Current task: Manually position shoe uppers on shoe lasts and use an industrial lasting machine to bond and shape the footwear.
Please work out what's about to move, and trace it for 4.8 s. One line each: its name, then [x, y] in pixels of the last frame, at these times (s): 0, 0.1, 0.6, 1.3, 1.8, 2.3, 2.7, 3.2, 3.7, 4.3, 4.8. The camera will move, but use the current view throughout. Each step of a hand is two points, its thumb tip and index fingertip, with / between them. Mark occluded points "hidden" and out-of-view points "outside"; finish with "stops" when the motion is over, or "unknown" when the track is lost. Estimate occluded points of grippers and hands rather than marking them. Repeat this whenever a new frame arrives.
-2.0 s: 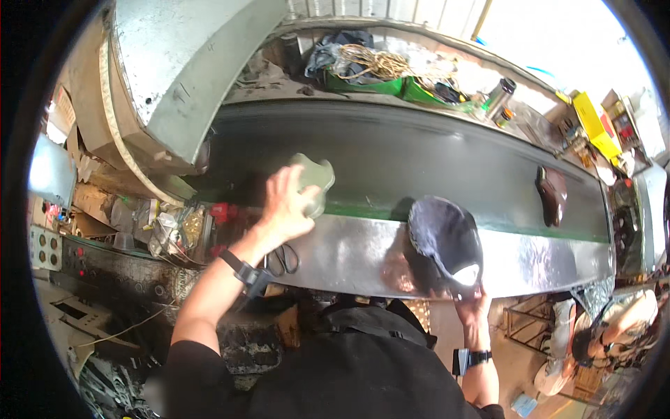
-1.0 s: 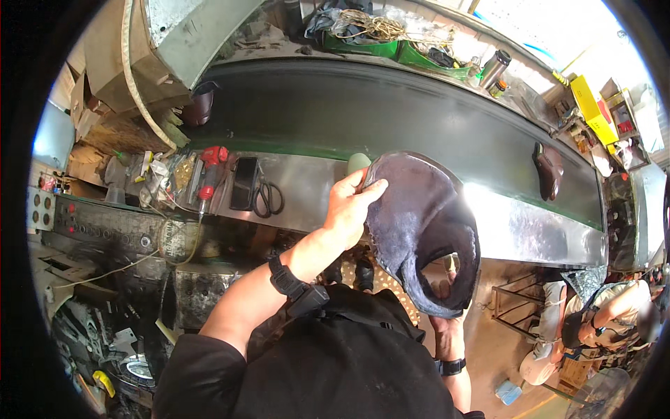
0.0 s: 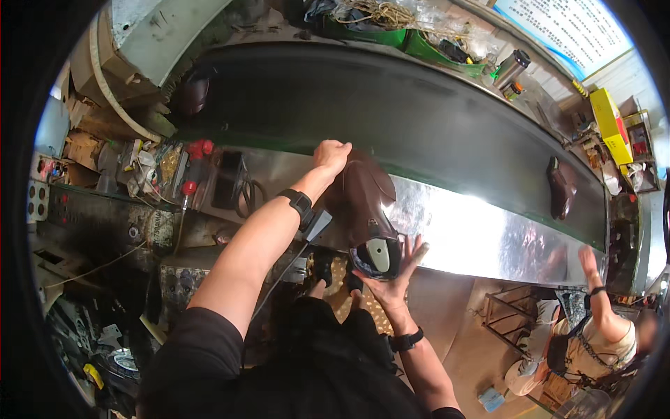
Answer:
brown leather shoe upper: [365, 207] [366, 215] [360, 228] [217, 323] [155, 395] [141, 367] [144, 365] [149, 355] stops
green plastic shoe last: [377, 251] [377, 257] [381, 274] [284, 373] [186, 414] [162, 386] [168, 390] [175, 380] stops
left hand: [350, 146]/[345, 156] [345, 154]/[340, 165] [356, 183]/[331, 173] [156, 293]/[154, 286] [151, 408]/[149, 395] [146, 386]/[145, 375] [148, 383]/[145, 369] [153, 373]/[150, 360] [152, 372]/[153, 360] [200, 399]/[204, 397] [236, 394]/[245, 387]
right hand: [359, 273]/[426, 247] [357, 280]/[423, 246] [370, 288]/[396, 256] [231, 314]/[223, 286] [155, 379]/[154, 376] [142, 356]/[141, 346] [147, 356]/[145, 348] [149, 344]/[146, 334] [144, 348]/[144, 340] [187, 277]/[189, 271] [203, 252]/[198, 218]

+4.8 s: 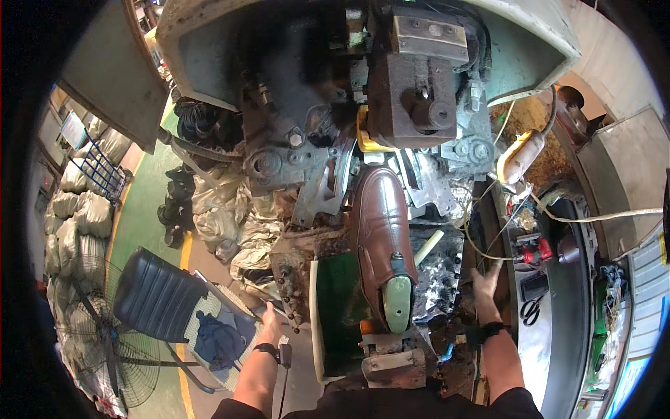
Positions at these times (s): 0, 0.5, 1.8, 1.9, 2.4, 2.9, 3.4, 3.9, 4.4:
brown leather shoe upper: [383, 237] [383, 237] [391, 224] [389, 222] [387, 224] [384, 234] [388, 243] [391, 251] [387, 270]
green plastic shoe last: [397, 302] [397, 302] [408, 263] [407, 261] [406, 261] [404, 261] [400, 268] [386, 271] [388, 278]
left hand: [272, 299]/[280, 305] [284, 297]/[289, 300] [412, 277]/[379, 236] [414, 277]/[380, 236] [416, 274]/[380, 235] [415, 276]/[380, 238] [412, 285]/[376, 246] [404, 287]/[368, 245] [323, 310]/[318, 293]
right hand: [471, 272]/[495, 259] [478, 297]/[483, 288] [439, 272]/[440, 258] [439, 273]/[441, 258] [439, 270]/[439, 255] [440, 272]/[442, 257] [442, 277]/[441, 264] [438, 278]/[439, 266] [364, 308]/[430, 249]

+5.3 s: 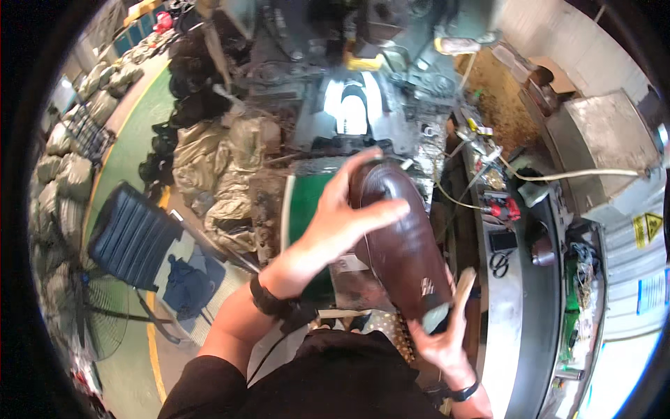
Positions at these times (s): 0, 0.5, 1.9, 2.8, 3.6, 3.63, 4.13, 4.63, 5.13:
brown leather shoe upper: [403, 243] [467, 306] [545, 411] hidden hidden hidden hidden hidden hidden
green plastic shoe last: [434, 316] [472, 373] hidden hidden hidden hidden hidden hidden hidden
brown leather shoe upper: [542, 249] [542, 249] [553, 259] [528, 353] [531, 350] [530, 346] [546, 357] [538, 348] [541, 342]
green plastic shoe last: [533, 191] [533, 191] [533, 191] [539, 229] [540, 314] [540, 314] [540, 314] hidden hidden
left hand: [393, 206]/[378, 155] [506, 292]/[506, 273] [538, 273]/[548, 269] [517, 229]/[533, 217] [531, 320]/[524, 328] [530, 319]/[523, 327] [545, 317]/[543, 333] [535, 317]/[530, 322] [540, 307]/[534, 315]
right hand: [412, 319]/[470, 269] [436, 370]/[503, 363] [501, 354]/[506, 355] [503, 390]/[498, 377] [497, 390]/[505, 387] [489, 385]/[502, 381] [497, 398]/[492, 389] [494, 385]/[489, 377] [493, 387]/[489, 385]

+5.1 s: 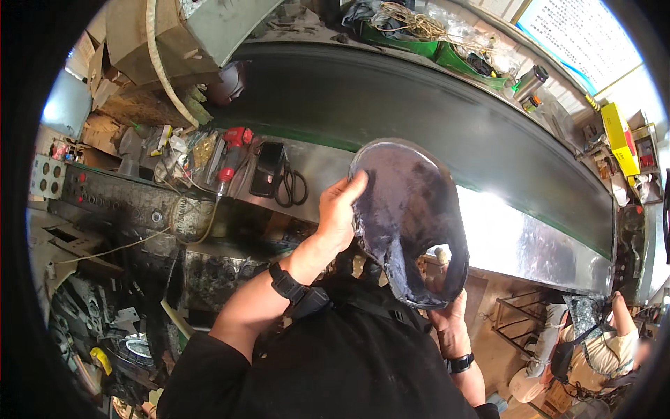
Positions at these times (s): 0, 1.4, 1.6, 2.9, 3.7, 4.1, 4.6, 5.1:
brown leather shoe upper: [409, 220] [395, 219] [389, 217] [153, 383] [158, 353] [161, 350] [159, 355] [158, 356]
green plastic shoe last: hidden [412, 263] [413, 261] [177, 385] [193, 372] [195, 372] [187, 378] [186, 382]
left hand: [359, 171]/[373, 177] [381, 179]/[355, 170] [378, 177]/[354, 169] [160, 382]/[162, 371] [166, 361]/[168, 350] [167, 358]/[169, 349] [161, 363]/[164, 351] [162, 363]/[169, 356]
right hand: [455, 268]/[445, 278] [404, 275]/[429, 242] [402, 272]/[427, 239] [156, 358]/[155, 351] [165, 326]/[164, 320] stops

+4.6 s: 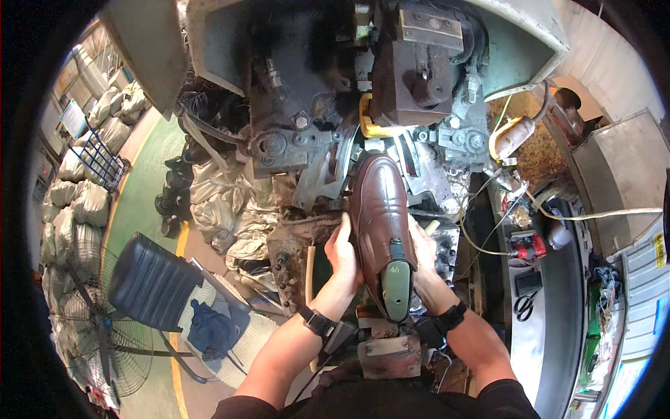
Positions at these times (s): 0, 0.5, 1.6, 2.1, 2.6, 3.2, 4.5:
green plastic shoe last: [396, 288] [393, 290] [397, 286] [397, 286] [397, 286] [397, 286] [384, 260]
left hand: [345, 214]/[358, 217] [347, 218]/[355, 225] [309, 230]/[311, 230] [289, 315]/[288, 312] [272, 282]/[263, 276] [330, 255]/[320, 238] [400, 266]/[370, 227]
right hand: [408, 222]/[403, 218] [407, 224]/[407, 218] [440, 231]/[436, 228] [454, 264]/[466, 256] [448, 254]/[470, 237] [431, 263]/[433, 244] [422, 271]/[422, 257]

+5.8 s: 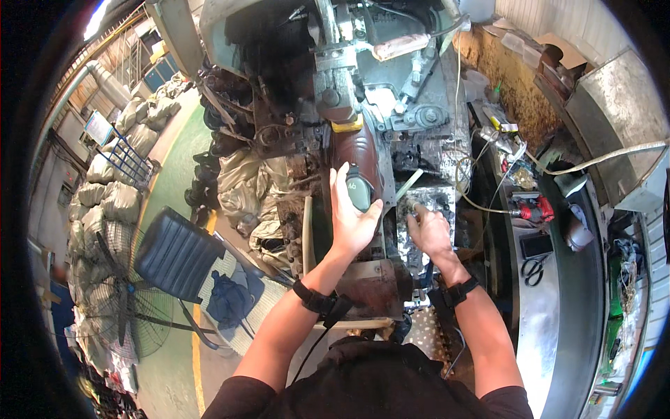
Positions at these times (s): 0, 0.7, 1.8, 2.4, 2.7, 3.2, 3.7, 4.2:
brown leather shoe upper: [356, 159] [342, 163] [506, 308] outside outside outside outside hidden
green plastic shoe last: [358, 193] [349, 193] [465, 351] outside hidden hidden hidden hidden
brown leather shoe upper: [578, 228] [578, 228] [578, 228] [578, 228] [578, 228] [572, 249] [544, 353] [530, 377]
green plastic shoe last: hidden hidden [573, 194] [573, 194] [573, 194] [573, 194] [569, 201] [581, 289]
left hand: [376, 201]/[344, 165] [387, 238]/[368, 193] [471, 229]/[478, 233] [489, 303]/[484, 299] [516, 294]/[513, 289] [581, 271]/[579, 267] [558, 215]/[556, 187] [558, 289]/[578, 289]
right hand: [412, 217]/[412, 206] [376, 202]/[420, 168] [443, 380]/[504, 340] outside [513, 361]/[530, 353] [540, 380]/[541, 382] [546, 381]/[543, 383] [526, 409]/[526, 403]

